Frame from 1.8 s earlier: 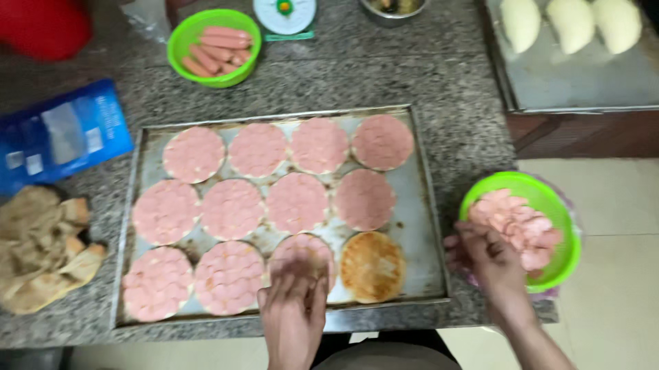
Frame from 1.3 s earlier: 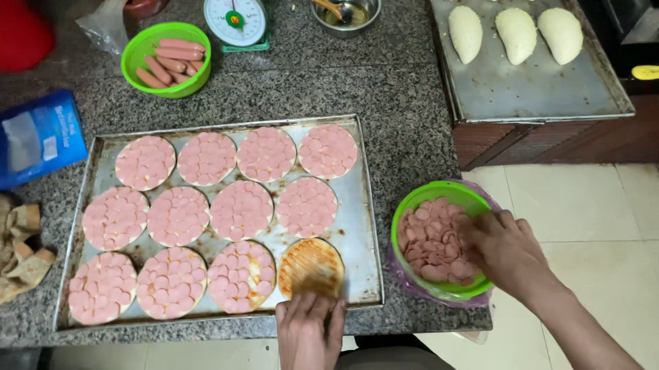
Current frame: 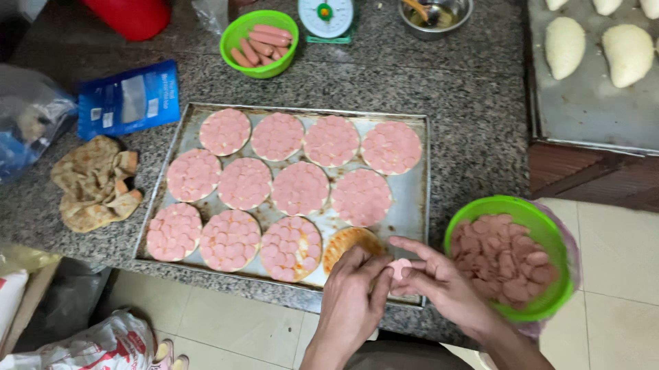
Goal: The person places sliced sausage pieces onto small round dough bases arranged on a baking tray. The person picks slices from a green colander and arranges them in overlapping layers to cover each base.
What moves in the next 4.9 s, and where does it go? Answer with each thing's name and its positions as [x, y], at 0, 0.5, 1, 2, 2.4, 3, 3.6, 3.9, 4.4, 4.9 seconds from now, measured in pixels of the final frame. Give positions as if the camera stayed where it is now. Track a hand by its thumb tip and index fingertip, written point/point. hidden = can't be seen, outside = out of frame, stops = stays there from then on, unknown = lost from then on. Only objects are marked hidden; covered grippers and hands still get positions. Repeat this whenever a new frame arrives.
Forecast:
handful of sausage slices: [399, 269] [329, 270] [334, 265] [331, 269] [335, 272] [337, 269] [322, 267] [324, 264] [339, 265] [333, 266]
left hand: [388, 271]/[393, 259] [313, 265]/[316, 263] [264, 256]/[274, 249] [290, 265]/[292, 259] [291, 249]/[295, 247] [299, 236]/[296, 227] [305, 266]/[314, 252] [307, 257]/[306, 255] [300, 250]/[307, 246] [299, 248]/[291, 236]
right hand: [398, 274]/[387, 241] [337, 270]/[331, 259] [331, 264]/[326, 255] [332, 270]/[331, 268] [330, 266]/[324, 262] [332, 264]/[333, 254] [337, 249]/[332, 240] [332, 263]/[328, 255] [336, 268]/[335, 251] [331, 265]/[332, 263]

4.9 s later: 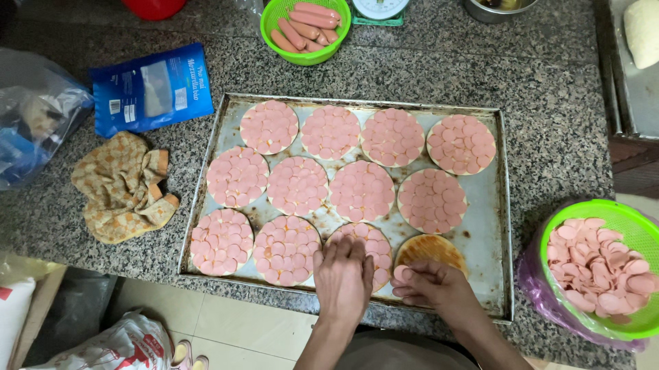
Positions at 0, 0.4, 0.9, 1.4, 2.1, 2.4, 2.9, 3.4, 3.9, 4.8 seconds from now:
handful of sausage slices: [404, 273] [398, 274] [414, 265] [408, 271] [451, 289] hidden hidden hidden hidden hidden
round pink sausage slice: hidden hidden hidden hidden [451, 287] hidden hidden hidden hidden [439, 241]
left hand: [371, 256]/[360, 242] [391, 271]/[393, 265] [360, 264]/[371, 265] [366, 266]/[358, 248] [455, 290]/[449, 297] [416, 256]/[430, 250] [437, 237]/[429, 232] [433, 237]/[422, 222] [445, 246]/[441, 238] [557, 319]/[546, 317]
right hand: [404, 273]/[399, 269] [402, 276]/[395, 269] [413, 267]/[409, 262] [411, 274]/[410, 266] [449, 291]/[445, 286] [468, 281]/[462, 276] [488, 278]/[478, 281] [485, 276]/[474, 277] [595, 257]/[589, 255] [564, 299]/[553, 286]

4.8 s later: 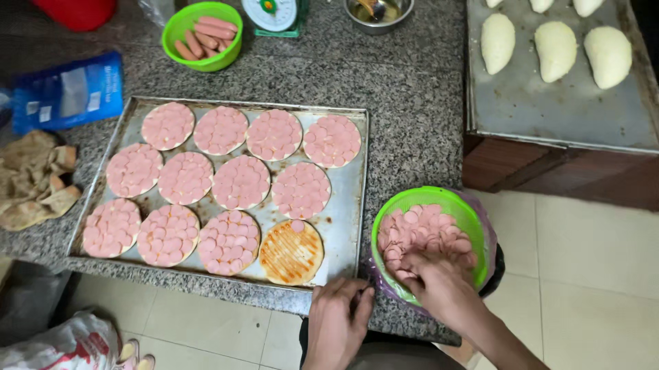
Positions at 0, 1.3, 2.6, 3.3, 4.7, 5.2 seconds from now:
handful of sausage slices: hidden [408, 249] [311, 254] [315, 256] [336, 262] [335, 263]
left hand: [371, 291]/[368, 291] [328, 262]/[332, 258] [296, 251]/[299, 241] [286, 249]/[295, 234] [298, 241]/[299, 245] [293, 237]/[289, 235]
right hand: [408, 279]/[403, 268] [403, 240]/[410, 230] [320, 253]/[314, 247] [315, 256]/[312, 243] [330, 262]/[333, 251] [332, 260]/[333, 254]

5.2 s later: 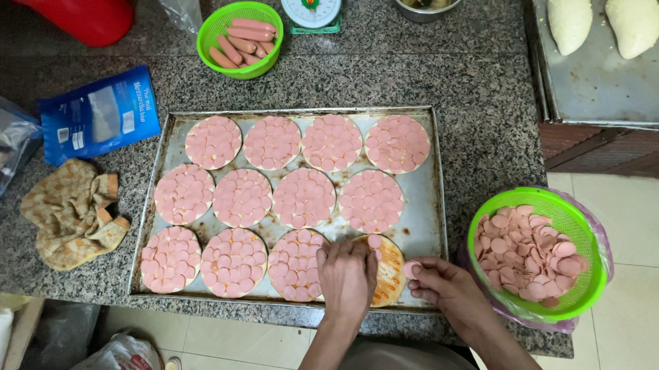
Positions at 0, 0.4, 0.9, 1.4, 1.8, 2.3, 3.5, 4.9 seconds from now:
round pink sausage slice: [412, 269] [405, 270] [402, 273] [387, 271] [376, 269] hidden [374, 269] [374, 269]
round pink sausage slice: hidden hidden hidden [410, 265] [413, 266] [403, 268] [376, 283] [374, 283]
round pink sausage slice: hidden hidden hidden hidden hidden hidden [410, 273] [376, 296]
left hand: [372, 251]/[364, 249] [396, 268]/[398, 255] [394, 272]/[390, 272] [377, 268]/[377, 274] [371, 264]/[364, 256] [395, 276]/[392, 270] [372, 280]/[364, 271] [372, 293]/[369, 295]
right hand: [413, 271]/[410, 264] [411, 269]/[403, 264] [405, 272]/[396, 269] [411, 272]/[411, 264] [412, 275]/[409, 265] [405, 273]/[403, 264] [417, 270]/[409, 272] [418, 263]/[410, 267]

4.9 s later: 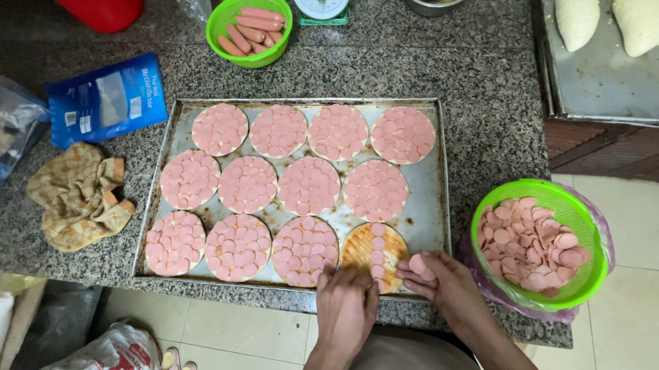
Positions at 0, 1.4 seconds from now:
left hand: [376, 282]/[373, 284] [353, 235]/[362, 233]

